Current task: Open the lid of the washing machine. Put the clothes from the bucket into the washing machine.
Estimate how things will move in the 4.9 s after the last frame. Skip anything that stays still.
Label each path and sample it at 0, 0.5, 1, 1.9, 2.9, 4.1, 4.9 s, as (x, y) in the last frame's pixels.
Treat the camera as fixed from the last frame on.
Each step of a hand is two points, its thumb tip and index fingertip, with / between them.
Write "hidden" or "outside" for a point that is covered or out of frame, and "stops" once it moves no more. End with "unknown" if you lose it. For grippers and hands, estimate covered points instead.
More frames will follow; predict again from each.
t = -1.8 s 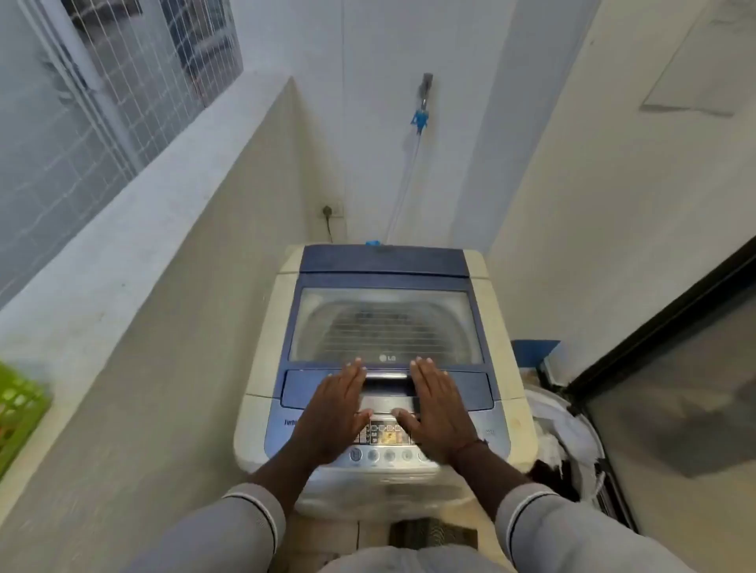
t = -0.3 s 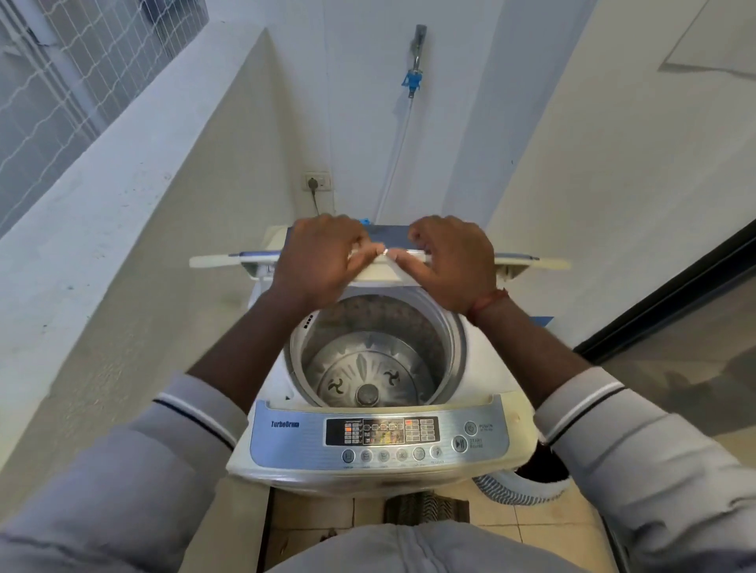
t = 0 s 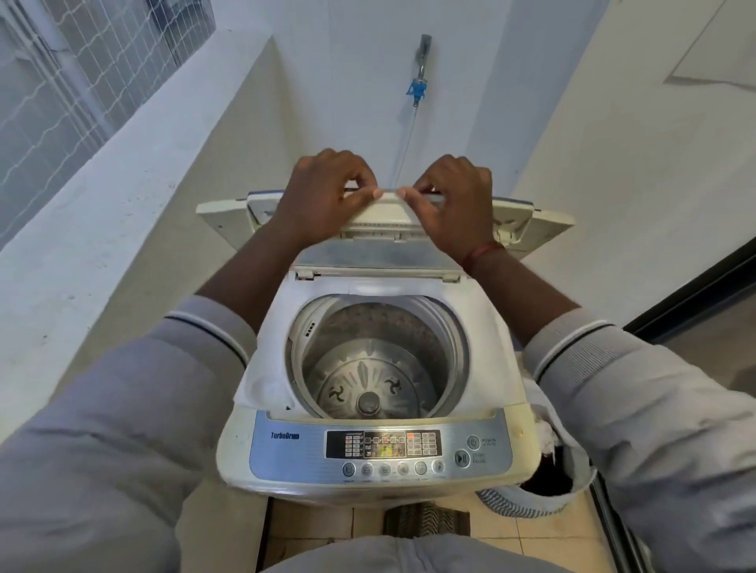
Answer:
washing machine lid: (382, 234) (384, 211) (381, 204) stops
left hand: (378, 187)/(370, 189) (371, 149)/(369, 128) (380, 142)/(368, 113) (379, 147)/(369, 115) (382, 364)/(371, 325) (444, 419)/(413, 373) (619, 428)/(597, 391)
right hand: (406, 186)/(421, 198) (406, 148)/(417, 132) (395, 137)/(414, 115) (395, 144)/(416, 119) (420, 376)/(417, 373) (477, 419)/(475, 372) (655, 445)/(665, 415)

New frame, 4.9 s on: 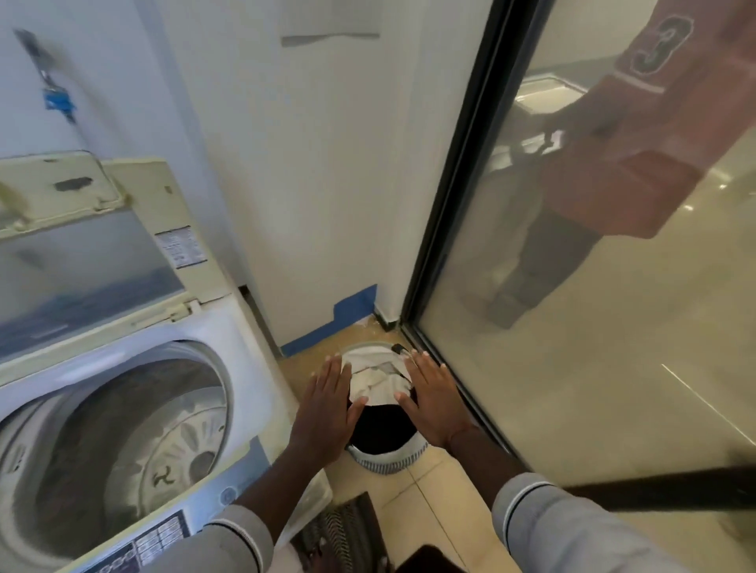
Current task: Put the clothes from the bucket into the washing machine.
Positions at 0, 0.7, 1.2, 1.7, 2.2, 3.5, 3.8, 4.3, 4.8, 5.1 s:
bundle of black and white clothes: (380, 408) (380, 408) (380, 408) (387, 400) (405, 369) outside outside (134, 423) (179, 456) (179, 456)
left hand: (362, 394)/(347, 364) (386, 386)/(366, 382) (383, 411)/(370, 398) (383, 402)/(385, 411) (409, 370)/(406, 362) unknown
right hand: (398, 391)/(406, 355) (394, 385)/(398, 360) (387, 408)/(388, 385) (391, 418)/(391, 410) (411, 369)/(406, 367) outside outside (89, 379)/(79, 373) (128, 440)/(126, 381) (147, 423)/(138, 368)

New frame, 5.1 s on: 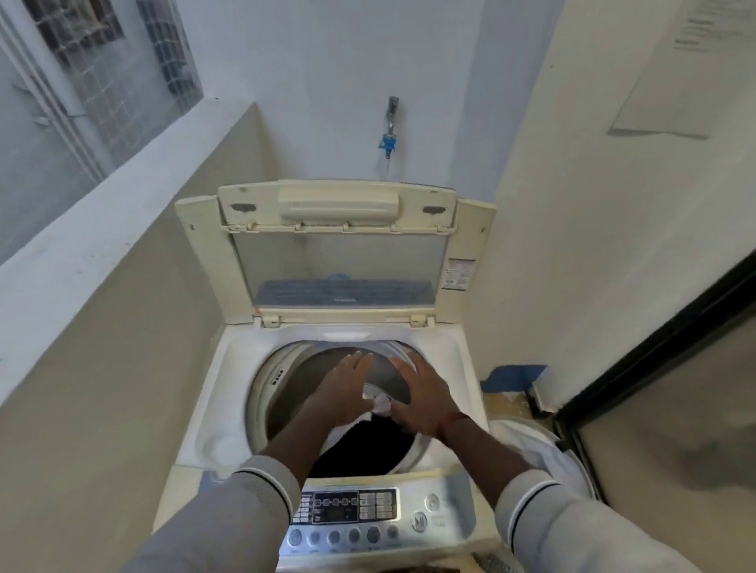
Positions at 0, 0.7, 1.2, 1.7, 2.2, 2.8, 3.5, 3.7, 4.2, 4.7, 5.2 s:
bundle of blue clothes: (524, 476) (524, 476) (524, 476) (506, 486) (543, 485) (571, 375) (363, 271) (364, 301) (369, 431) stops
left hand: (377, 398)/(368, 350) (629, 433)/(611, 398) (550, 495)/(537, 481) (509, 501)/(503, 479) (569, 488)/(569, 496) (661, 391)/(605, 325) (376, 223)/(355, 192) (362, 268)/(343, 243) (352, 390)/(335, 335) (446, 386)/(432, 336) (618, 434)/(599, 390)
right hand: (388, 401)/(394, 354) (651, 451)/(655, 422) (562, 495)/(566, 474) (512, 515)/(521, 491) (559, 509)/(571, 476) (635, 364)/(654, 361) (371, 226)/(379, 190) (356, 264)/(362, 237) (371, 401)/(387, 342) (462, 394)/(481, 342) (617, 437)/(626, 397)

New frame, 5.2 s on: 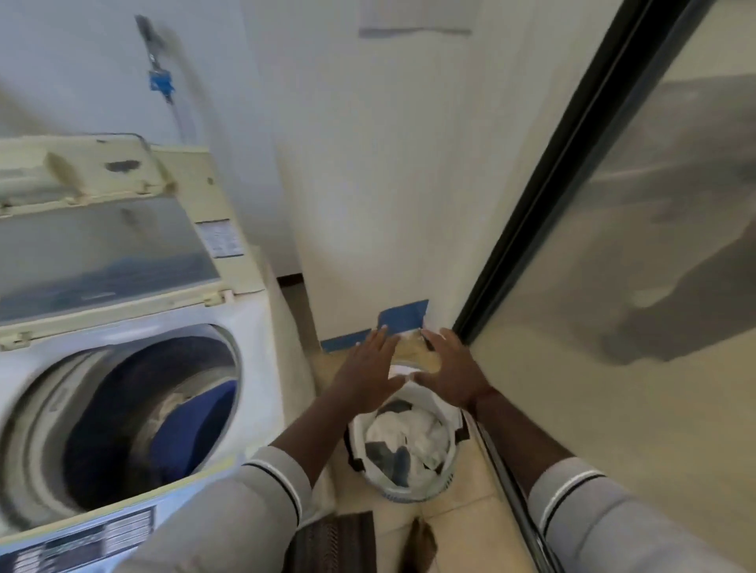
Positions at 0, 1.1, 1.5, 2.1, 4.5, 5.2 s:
light blue jeans: (390, 461) (395, 469) (401, 464) (417, 407) hidden (184, 421)
left hand: (406, 374)/(394, 331) (390, 469)/(388, 465) (414, 454)/(408, 453) (448, 409)/(439, 409) unknown
right hand: (409, 375)/(425, 331) (399, 468)/(403, 457) (404, 458)/(404, 448) (435, 414)/(433, 417) unknown

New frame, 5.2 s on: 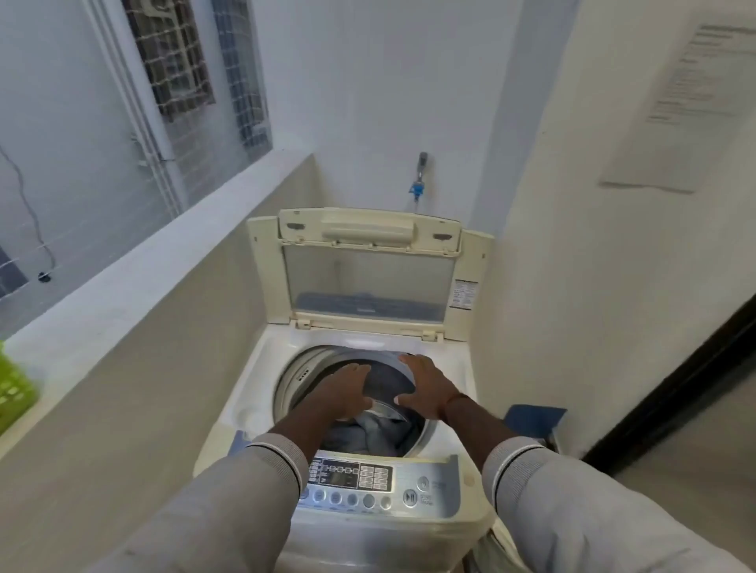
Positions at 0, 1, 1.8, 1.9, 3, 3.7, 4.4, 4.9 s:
large white garment: (584, 488) (584, 488) (546, 555) (551, 551) (600, 449) (415, 282) (351, 432) (351, 432)
left hand: (373, 400)/(366, 362) (573, 524)/(559, 507) (547, 566)/(538, 559) (554, 558)/(540, 549) (674, 466)/(664, 397) (458, 246)/(459, 169) (335, 397)/(335, 360) (416, 403)/(413, 367)
right hand: (393, 400)/(401, 356) (606, 545)/(605, 524) (561, 571)/(565, 564) (566, 561)/(570, 557) (651, 427)/(655, 414) (443, 219)/(468, 192) (365, 408)/(395, 362) (438, 402)/(457, 363)

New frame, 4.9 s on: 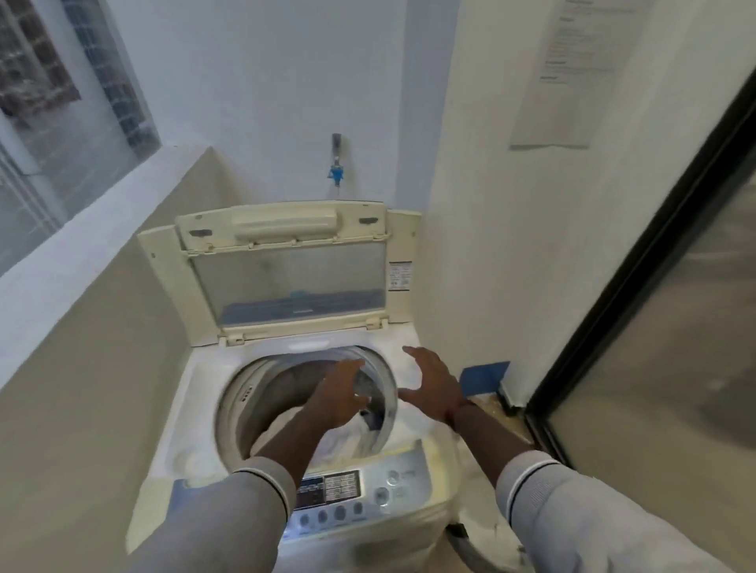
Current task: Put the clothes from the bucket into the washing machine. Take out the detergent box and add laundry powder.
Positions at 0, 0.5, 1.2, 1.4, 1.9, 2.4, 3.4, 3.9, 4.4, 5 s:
small white cloth: hidden (502, 521) (502, 521) (502, 521) (499, 523) (534, 478) (410, 307) (309, 377) (330, 430) (330, 430)
left hand: (372, 398)/(362, 361) (554, 394)/(543, 370) (513, 491)/(502, 479) (501, 510)/(496, 511) (499, 540)/(493, 538) (544, 472)/(543, 467) (457, 311)/(449, 268) (285, 368)/(285, 331) (270, 327)/(262, 289) (273, 213)/(273, 207)
right hand: (393, 391)/(405, 347) (582, 411)/(583, 389) (524, 488)/(524, 474) (508, 513)/(510, 493) (514, 529)/(513, 526) (548, 481)/(548, 460) (452, 300)/(454, 260) (302, 371)/(325, 322) (303, 320)/(317, 270) (306, 209)/(318, 201)

